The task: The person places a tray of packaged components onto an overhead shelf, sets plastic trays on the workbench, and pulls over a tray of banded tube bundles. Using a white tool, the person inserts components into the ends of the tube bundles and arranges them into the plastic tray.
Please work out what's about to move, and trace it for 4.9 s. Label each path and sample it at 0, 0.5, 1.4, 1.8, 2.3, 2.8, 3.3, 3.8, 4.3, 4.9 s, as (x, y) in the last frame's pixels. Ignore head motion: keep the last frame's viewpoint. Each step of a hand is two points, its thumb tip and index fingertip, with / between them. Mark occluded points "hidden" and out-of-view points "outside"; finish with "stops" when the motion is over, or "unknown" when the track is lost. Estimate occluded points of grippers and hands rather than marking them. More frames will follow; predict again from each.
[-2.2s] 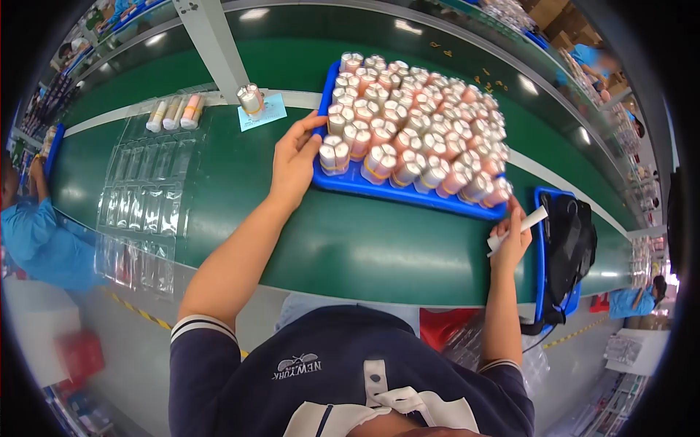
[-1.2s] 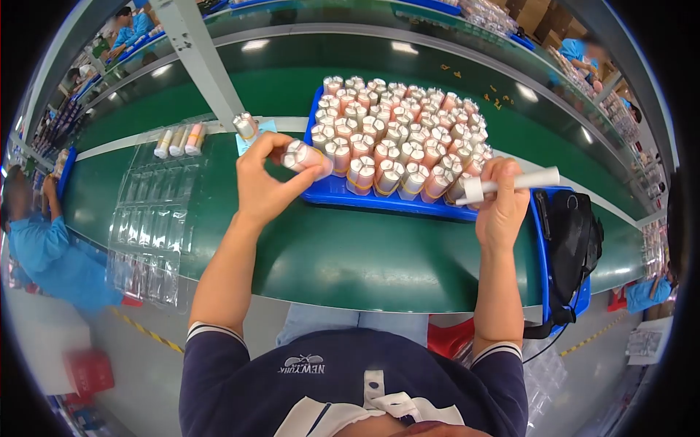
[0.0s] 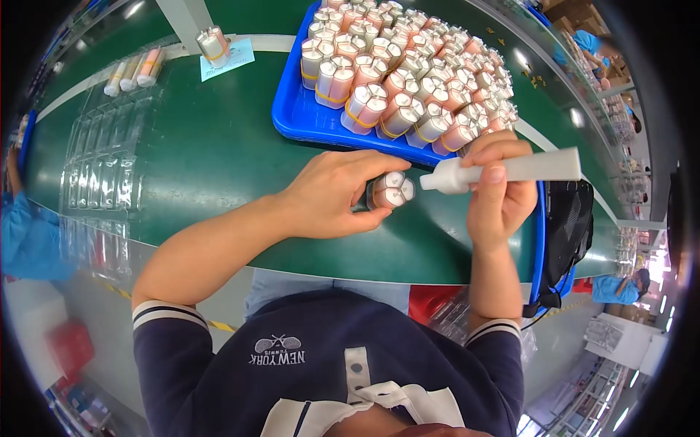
white insertion tool: (501, 170) (476, 187) (485, 194) (471, 204) (484, 200) (469, 213) (465, 213) (480, 177) (441, 176) (435, 180)
banded tube bundle: (389, 191) (388, 194) (385, 200) (382, 202) (384, 200) (380, 207) (380, 208) (382, 177) (387, 168) (385, 165)
left hand: (379, 211)/(408, 168) (381, 211)/(404, 172) (385, 222)/(394, 180) (388, 219)/(379, 181) (376, 221)/(396, 180) (381, 224)/(379, 191) (381, 223)/(378, 190) (381, 166)/(382, 144) (372, 204)/(391, 147) (362, 178)/(389, 129)
right hand: (486, 162)/(481, 158) (437, 178)/(455, 181) (458, 192)/(465, 184) (427, 197)/(444, 195) (449, 196)/(462, 190) (427, 213)/(445, 202) (413, 209)/(438, 200) (462, 175)/(458, 174) (419, 183)/(419, 185) (408, 190)/(420, 180)

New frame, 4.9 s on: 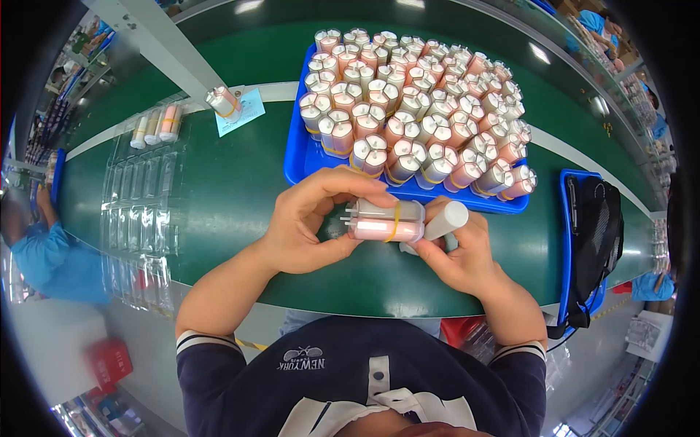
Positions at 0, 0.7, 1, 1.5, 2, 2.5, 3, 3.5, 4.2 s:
white insertion tool: (437, 226) (421, 249) (422, 247) (425, 256) (492, 230) (535, 209) (483, 235) (468, 228) (481, 230)
banded tube bundle: (385, 221) (142, 159) (146, 165) (151, 172) (155, 179) stops
banded tube bundle: (367, 156) (367, 156) (367, 156) (367, 156) (367, 156) (365, 167) (396, 231) (397, 234) (392, 237)
left hand: (361, 237)/(379, 192) (159, 155)/(137, 148) (182, 182)/(154, 159) (176, 188)/(152, 158) (262, 161)/(258, 128) (372, 198)/(359, 170) (388, 254)/(405, 219) stops
right hand: (412, 239)/(422, 229) (402, 257)/(408, 248) (403, 259)/(409, 248) (406, 266)/(412, 255) (473, 234)/(471, 221) (536, 203)/(524, 186) (459, 230)/(461, 223) (432, 220)/(444, 220) (463, 227)/(467, 216)

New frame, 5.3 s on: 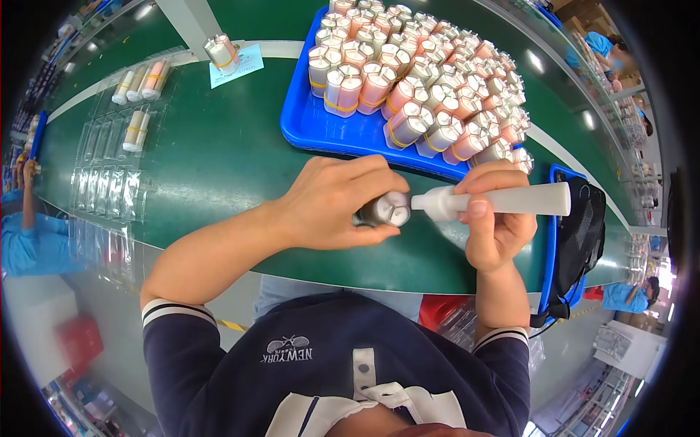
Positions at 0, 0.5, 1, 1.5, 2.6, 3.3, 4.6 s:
white insertion tool: (491, 201) (475, 214) (467, 212) (519, 192) (509, 192) (518, 191) (482, 195)
banded tube bundle: (386, 210) (383, 208) (383, 208) (366, 171) (353, 128) (254, 88) (247, 101)
banded tube bundle: (342, 91) (342, 91) (342, 91) (342, 91) (342, 91) (342, 91) (392, 204)
left hand: (385, 230)/(400, 189) (396, 229)/(383, 191) (395, 233)/(382, 191) (372, 160)/(362, 130) (338, 163)/(298, 99) (258, 88)/(250, 68) (387, 229)/(414, 187)
right hand: (461, 199)/(475, 192) (433, 209)/(451, 208) (419, 205)/(440, 205) (527, 186)/(515, 175) (489, 182)/(493, 183) (499, 183)/(502, 182) (453, 192)/(462, 191)

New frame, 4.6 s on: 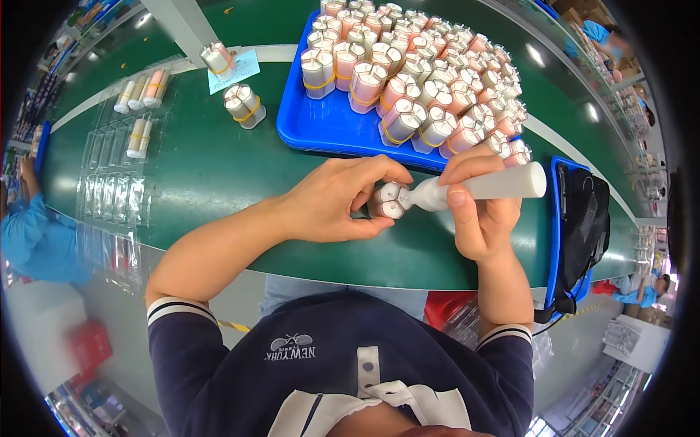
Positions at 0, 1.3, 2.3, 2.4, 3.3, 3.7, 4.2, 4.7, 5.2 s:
white insertion tool: (475, 188) (464, 193) (460, 200) (456, 200) (498, 189) (516, 184) (538, 182) (544, 168) (521, 191)
banded tube bundle: (388, 201) (376, 197) (371, 198) (371, 199) (338, 158) (186, 72) (213, 109) stops
banded tube bundle: (317, 73) (317, 73) (317, 73) (317, 73) (317, 73) (317, 73) (317, 73) (334, 69) (405, 196)
left hand: (384, 225)/(408, 182) (381, 210)/(398, 178) (383, 215)/(381, 184) (382, 216)/(380, 185) (343, 147)/(350, 113) (196, 70)/(188, 45) (237, 113)/(239, 71) (315, 53)/(307, 29) (411, 209)/(426, 178)
right hand: (444, 186)/(453, 184) (416, 190)/(437, 188) (420, 201)/(438, 194) (411, 202)/(432, 194) unknown

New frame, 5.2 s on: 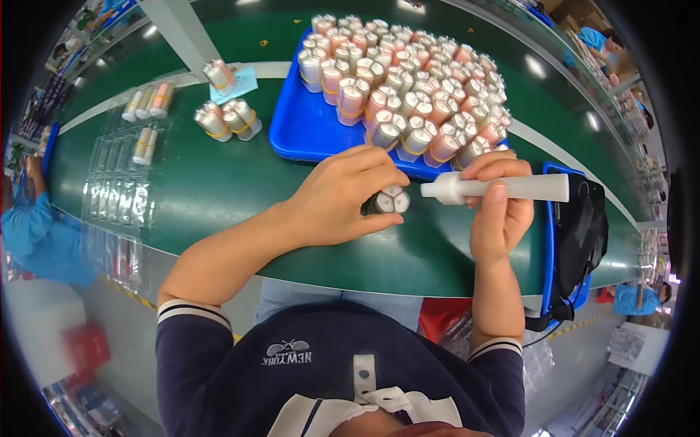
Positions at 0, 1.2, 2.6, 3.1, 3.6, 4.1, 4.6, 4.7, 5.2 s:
white insertion tool: (495, 189) (479, 204) (474, 197) (465, 197) (457, 194) (504, 196) (493, 194) stops
banded tube bundle: (388, 202) (391, 203) (389, 200) (391, 202) (390, 203) (369, 171) (384, 173) (385, 172) (379, 166)
left hand: (392, 213)/(404, 182) (389, 223)/(403, 187) (381, 215)/(398, 181) (383, 214)/(400, 182) (383, 213)/(398, 183) (356, 170)/(374, 129) (376, 216)/(397, 218) (379, 218)/(398, 220) (380, 215)/(401, 212)
right hand: (494, 184)/(485, 171) (464, 199)/(466, 191) (459, 194)/(458, 185) (432, 195)/(444, 187) (421, 189)/(432, 186) (524, 198)/(506, 177) (500, 194)/(491, 177) (499, 194)/(489, 177) (495, 193)/(485, 178)

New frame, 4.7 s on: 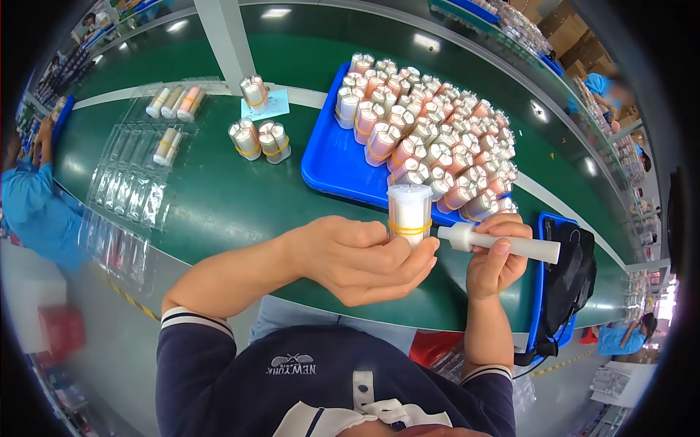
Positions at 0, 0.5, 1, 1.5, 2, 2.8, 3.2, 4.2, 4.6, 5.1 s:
white insertion tool: (500, 243) (500, 245) (495, 239) (500, 247) (499, 252) (487, 247) (478, 243) (478, 247) (475, 246) (489, 248)
banded tube bundle: (410, 216) (406, 211) (262, 164) (255, 174) stops
banded tube bundle: (382, 143) (382, 143) (382, 143) (384, 141) (371, 147) (405, 242) stops
left hand: (403, 256)/(421, 259) (406, 254)/(425, 253) (264, 175)/(260, 145) (369, 174)/(380, 138) (368, 160)/(364, 148) (401, 254)/(421, 226) (401, 258)/(417, 230) (401, 259)/(421, 233) (401, 259)/(420, 233) (390, 254)/(430, 224)
right hand: (504, 243)/(497, 228) (501, 243)/(493, 228) (496, 236)/(490, 224) (498, 246)/(493, 231) (489, 246)/(489, 238) (477, 245)/(477, 239) (452, 238)/(464, 237) (456, 243)/(465, 238) (445, 240)/(458, 237) (479, 245)/(478, 238)

